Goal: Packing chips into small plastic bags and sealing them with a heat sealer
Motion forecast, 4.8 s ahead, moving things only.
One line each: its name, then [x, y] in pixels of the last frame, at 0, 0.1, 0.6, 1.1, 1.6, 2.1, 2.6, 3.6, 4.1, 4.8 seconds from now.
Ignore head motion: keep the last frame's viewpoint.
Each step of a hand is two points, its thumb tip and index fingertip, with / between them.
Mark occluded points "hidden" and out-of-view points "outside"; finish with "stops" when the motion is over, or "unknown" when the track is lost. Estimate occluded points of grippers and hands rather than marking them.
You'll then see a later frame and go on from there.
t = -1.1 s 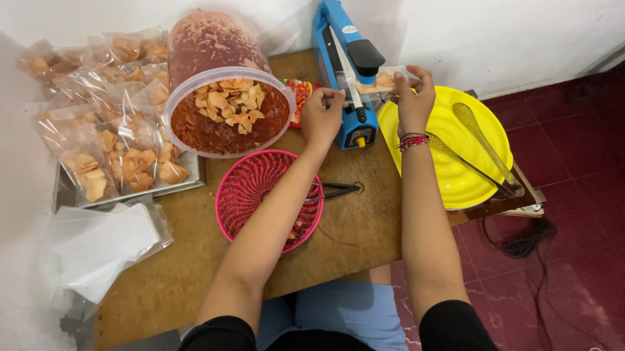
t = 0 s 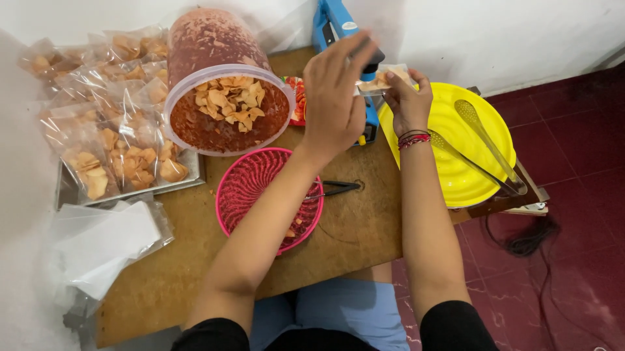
blue heat sealer with black-handled lever: [348, 41] [350, 43] [343, 58] [340, 56] [341, 61] [341, 62] [342, 63] stops
left hand: [357, 93]/[376, 43] [358, 103]/[385, 63] [337, 128]/[363, 85] [364, 128]/[371, 89] [362, 135]/[369, 100] [353, 134]/[374, 102] [354, 136]/[374, 103] [368, 136]/[372, 110] [371, 145]/[373, 113] [372, 145]/[375, 114]
right hand: [394, 75]/[407, 69] [394, 76]/[406, 70] [389, 74]/[402, 68] [388, 75]/[401, 68] [387, 75]/[401, 67] [388, 73]/[409, 70] [389, 73]/[410, 71] [400, 65]/[399, 72] [404, 65]/[398, 73] [406, 66]/[398, 73]

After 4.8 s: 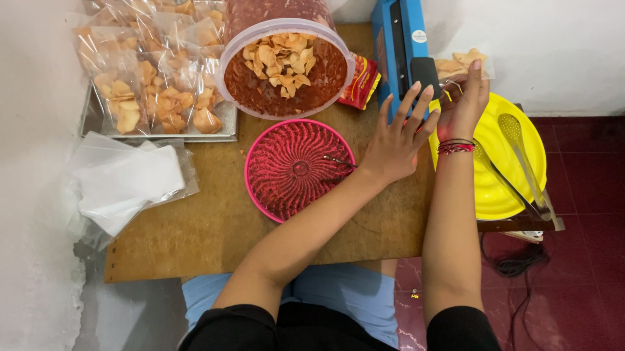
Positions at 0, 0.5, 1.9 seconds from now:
blue heat sealer with black-handled lever: [415, 49] [416, 48] [427, 25]
left hand: [418, 140]/[437, 108] [418, 142]/[437, 107] [407, 99]/[382, 68]
right hand: [482, 65]/[468, 71] [483, 64]/[468, 73] [465, 67]/[458, 65]

